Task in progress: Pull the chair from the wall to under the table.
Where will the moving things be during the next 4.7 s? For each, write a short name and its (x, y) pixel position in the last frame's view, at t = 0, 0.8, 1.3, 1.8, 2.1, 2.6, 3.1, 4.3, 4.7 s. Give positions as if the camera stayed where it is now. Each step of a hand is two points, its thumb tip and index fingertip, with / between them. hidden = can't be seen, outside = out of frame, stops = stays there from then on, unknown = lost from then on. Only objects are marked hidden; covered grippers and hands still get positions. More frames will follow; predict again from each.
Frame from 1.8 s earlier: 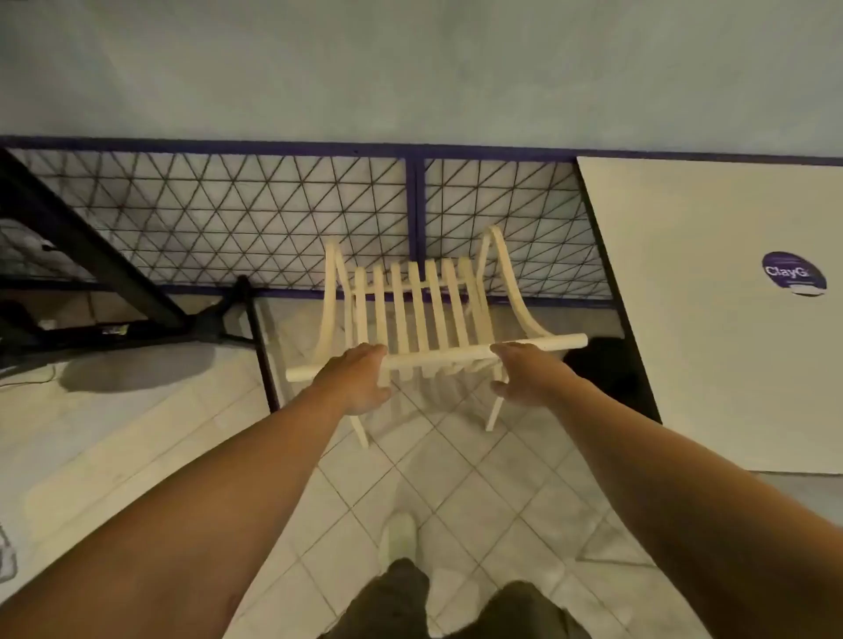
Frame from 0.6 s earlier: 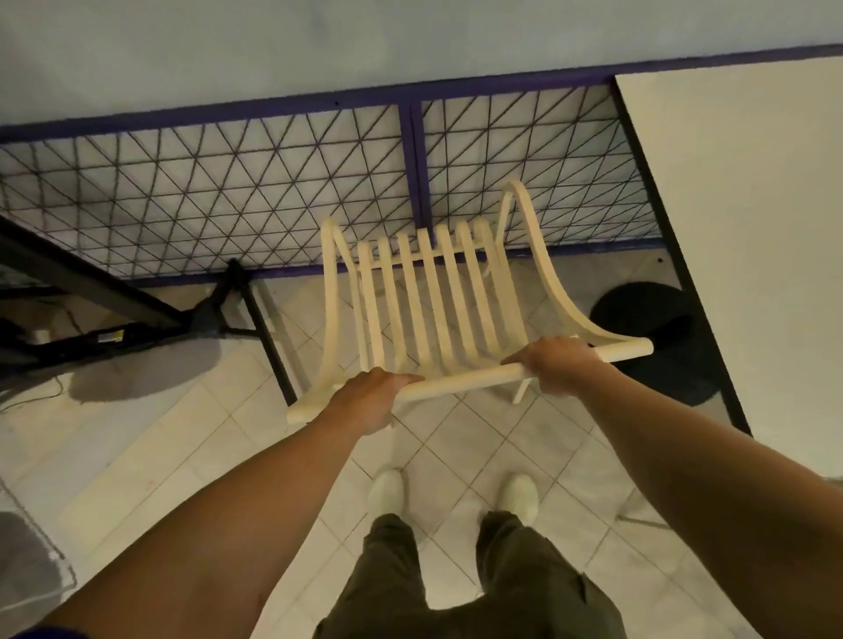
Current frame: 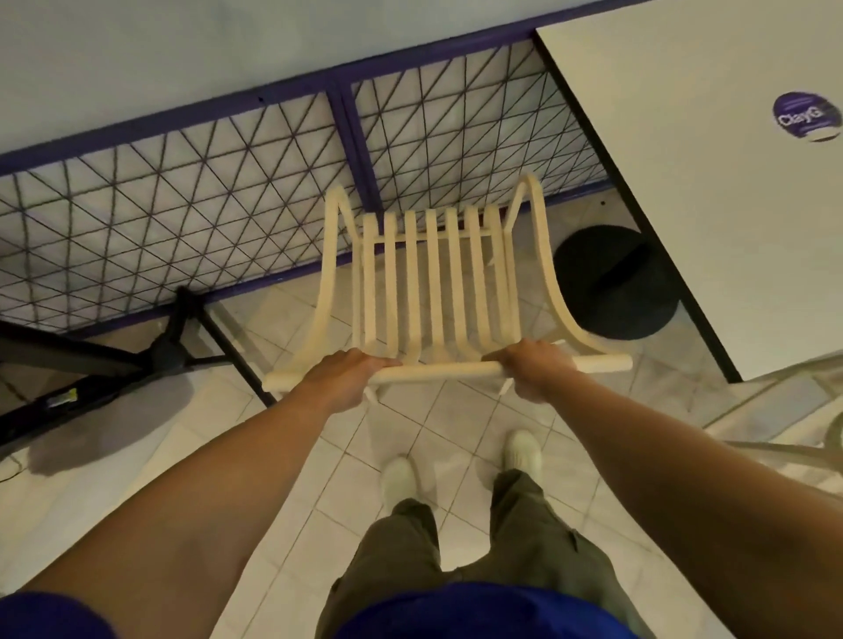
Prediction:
cream slatted armchair: (436, 306) (453, 306) (453, 307) (449, 310) (452, 309) (452, 310) (450, 307) (459, 293) (457, 292)
left hand: (353, 383)/(402, 357) (365, 370)/(404, 348) (370, 370)/(407, 347) (328, 342)/(378, 337) (317, 312)/(364, 315) (311, 305)/(355, 300) (306, 288)/(355, 298) (322, 191)/(358, 219) (316, 185)/(355, 219)
right hand: (514, 375)/(483, 355) (529, 396)/(491, 360) (525, 398)/(491, 361) (482, 408)/(457, 367) (449, 407)/(434, 362) (412, 401)/(411, 351) (424, 404)/(410, 349) (357, 329)/(376, 284) (354, 329)/(374, 285)

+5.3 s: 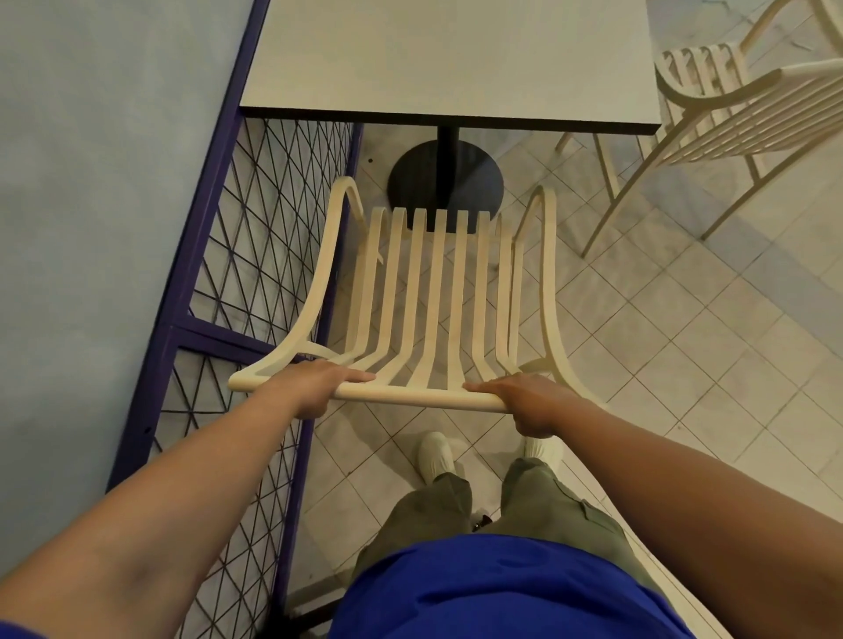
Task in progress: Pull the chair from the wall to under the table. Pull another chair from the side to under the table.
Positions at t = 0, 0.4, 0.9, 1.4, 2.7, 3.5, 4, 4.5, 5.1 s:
cream slatted armchair: (428, 314) (427, 312) (428, 310) (461, 287) stops
cream slatted armchair: (731, 119) (731, 119) (731, 119) (731, 119) (731, 119) (731, 119) (731, 119) (835, 37) (821, 43)
left hand: (318, 393)/(379, 368) (323, 399)/(376, 370) (405, 397)/(397, 366) (496, 391)/(477, 363) outside/(796, 288) outside outside (832, 87)/(836, 80) (821, 98)/(842, 79)
right hand: (513, 416)/(466, 378) (510, 416)/(468, 383) (478, 410)/(479, 379) (541, 392)/(540, 370) outside outside outside outside outside

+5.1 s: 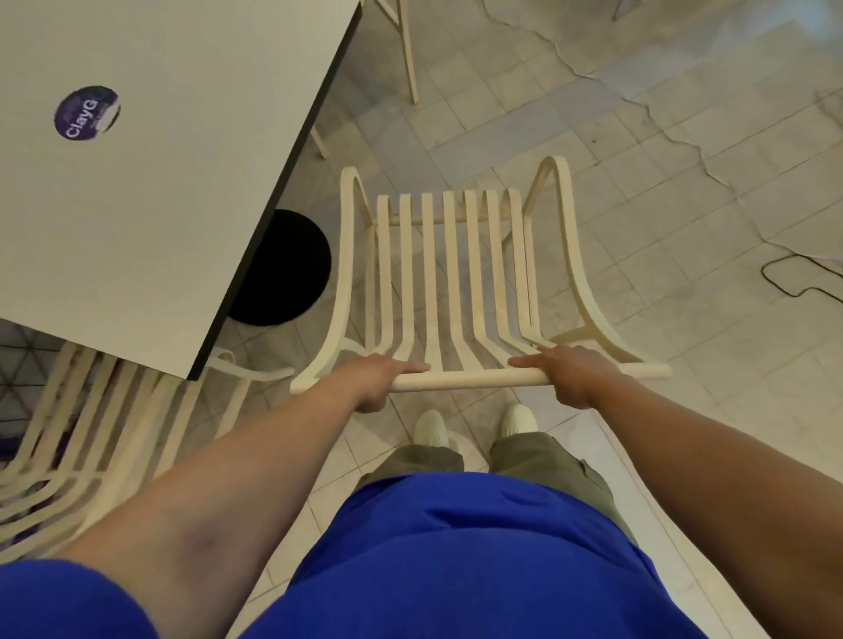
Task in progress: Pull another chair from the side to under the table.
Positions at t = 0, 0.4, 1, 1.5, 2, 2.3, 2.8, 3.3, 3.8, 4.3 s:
cream slatted armchair: (450, 296) (442, 291) (454, 287) (450, 288) (443, 287) (442, 283) (462, 260) (458, 262) (450, 261) (450, 225)
left hand: (376, 388)/(430, 361) (392, 398)/(439, 359) (418, 394)/(444, 359) (407, 398)/(445, 360) (446, 396)/(471, 345) (477, 387)/(489, 333) (514, 355)/(512, 311) (507, 364)/(507, 313) (524, 344)/(513, 291) (526, 311)/(512, 264)
right hand: (557, 379)/(511, 352) (566, 349)/(516, 334) (579, 350)/(526, 333) (581, 352)/(524, 336) (591, 296)/(535, 300) (590, 268)/(539, 278) (598, 248)/(555, 250) (593, 238)/(549, 251) (580, 201)/(537, 223) (574, 165)/(532, 190)

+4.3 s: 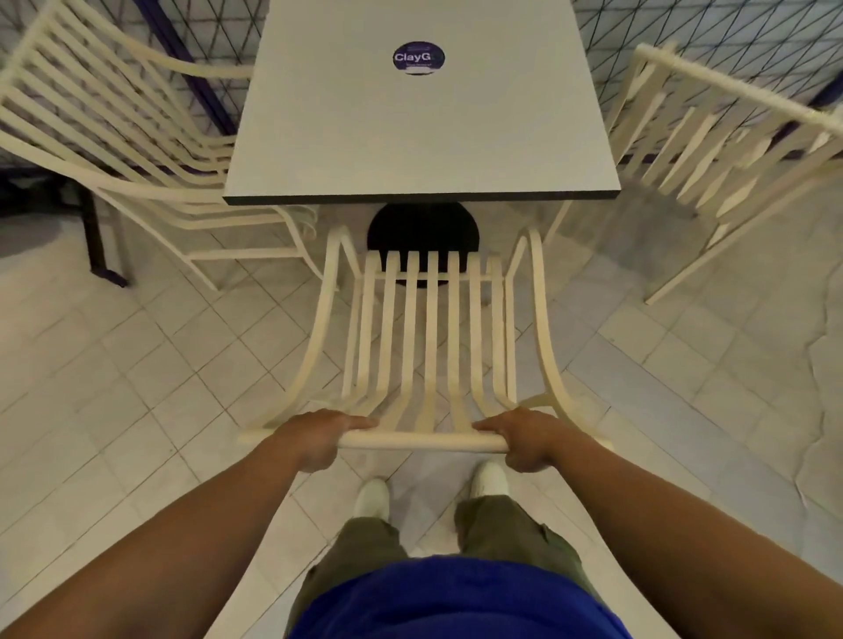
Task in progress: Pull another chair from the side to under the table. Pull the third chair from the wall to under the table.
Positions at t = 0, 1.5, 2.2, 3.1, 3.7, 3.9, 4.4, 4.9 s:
cream slatted armchair: (429, 353) (425, 324) (424, 324) (422, 314) (415, 305) stops
left hand: (326, 442)/(380, 417) (325, 388)/(378, 364) (327, 386)/(377, 362) (361, 402)/(369, 358) (396, 410)/(399, 401) (397, 454)/(406, 436) (494, 509)/(500, 493) (667, 569)/(663, 552)
right hand: (511, 454)/(473, 418) (508, 391)/(469, 369) (494, 390)/(458, 363) (485, 391)/(469, 362) (473, 402)/(479, 387) (478, 469)/(486, 448) (580, 540)/(582, 517) (758, 607)/(747, 581)

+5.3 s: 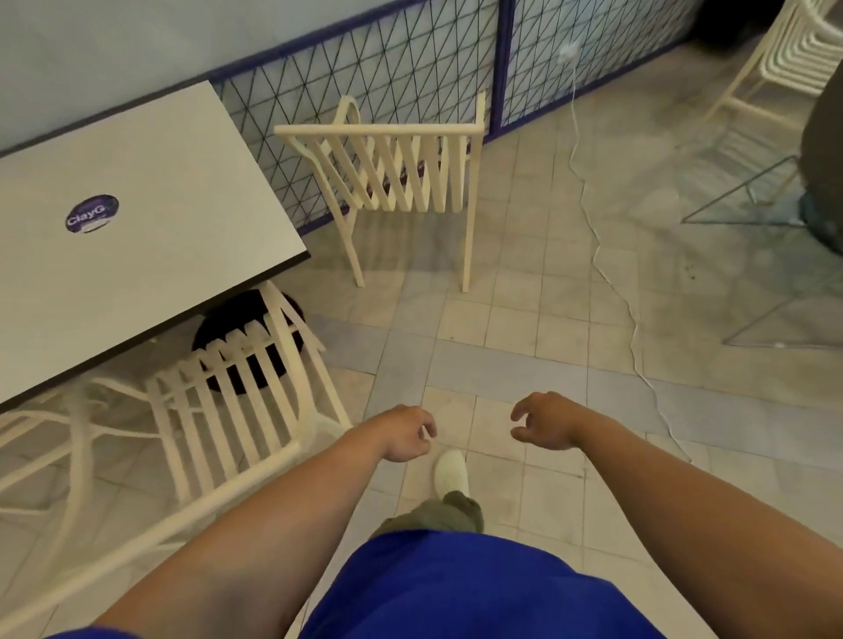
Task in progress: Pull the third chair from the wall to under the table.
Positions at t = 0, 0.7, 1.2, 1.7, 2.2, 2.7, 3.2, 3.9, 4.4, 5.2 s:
cream slatted armchair: (402, 171) (402, 171) (402, 171) (404, 154) (405, 176) (404, 178) (403, 183) (399, 188) (391, 189) (402, 182)
left hand: (428, 444)/(434, 436) (426, 284)/(427, 284) (414, 199)/(416, 202) (352, 128)/(356, 122) (335, 145)/(354, 144) (331, 139)/(359, 135) (350, 158)/(369, 152) (369, 170)/(390, 155) (370, 170)/(391, 156) (380, 170)/(398, 152)
right hand: (511, 432)/(513, 418) (496, 250)/(496, 249) (469, 181)/(466, 185) (408, 125)/(407, 117) (431, 142)/(415, 136) (432, 148)/(410, 138) (449, 143)/(422, 137) (469, 127)/(439, 131) (467, 124)/(449, 127) (473, 124)/(442, 128)

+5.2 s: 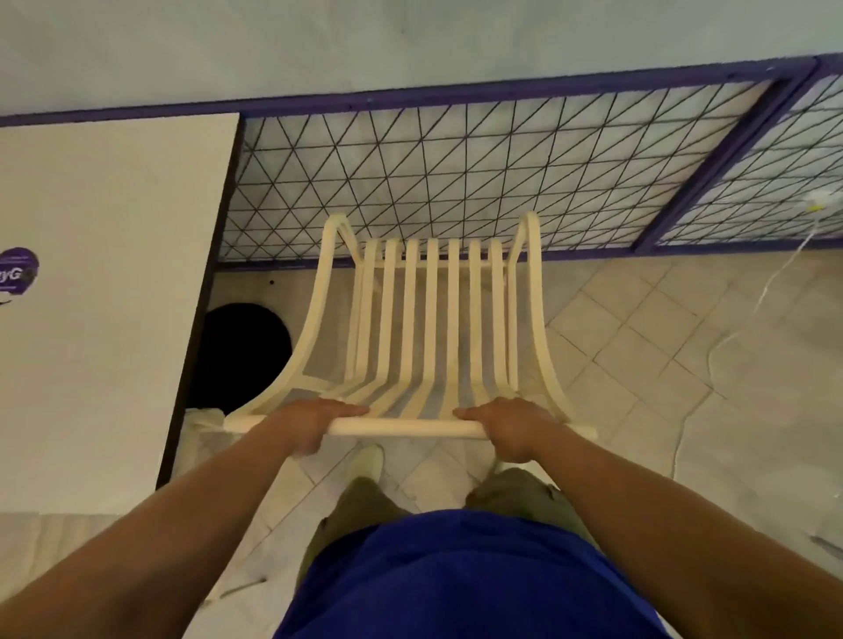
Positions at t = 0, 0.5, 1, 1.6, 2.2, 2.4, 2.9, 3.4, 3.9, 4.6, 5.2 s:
cream slatted armchair: (428, 340) (459, 338) (449, 339) (459, 336) (481, 325) (484, 319) (479, 321) (468, 330) (475, 320) (478, 279) (464, 285)
left hand: (316, 436)/(369, 404) (376, 439)/(418, 402) (394, 443)/(434, 405) (397, 447)/(433, 404) (458, 457)/(467, 405) (468, 453)/(476, 402) (472, 455)/(477, 403) (470, 460)/(476, 403) (484, 450)/(484, 395) (532, 387)/(510, 340) (543, 370)/(513, 326)
right hand: (497, 436)/(453, 404) (556, 413)/(505, 387) (573, 407)/(523, 381) (568, 403)/(517, 381) (597, 345)/(540, 349) (603, 334)/(545, 342) (600, 337)/(542, 343) (612, 339)/(546, 330) (606, 318)/(550, 330) (578, 224)/(539, 259) (574, 227)/(530, 246)

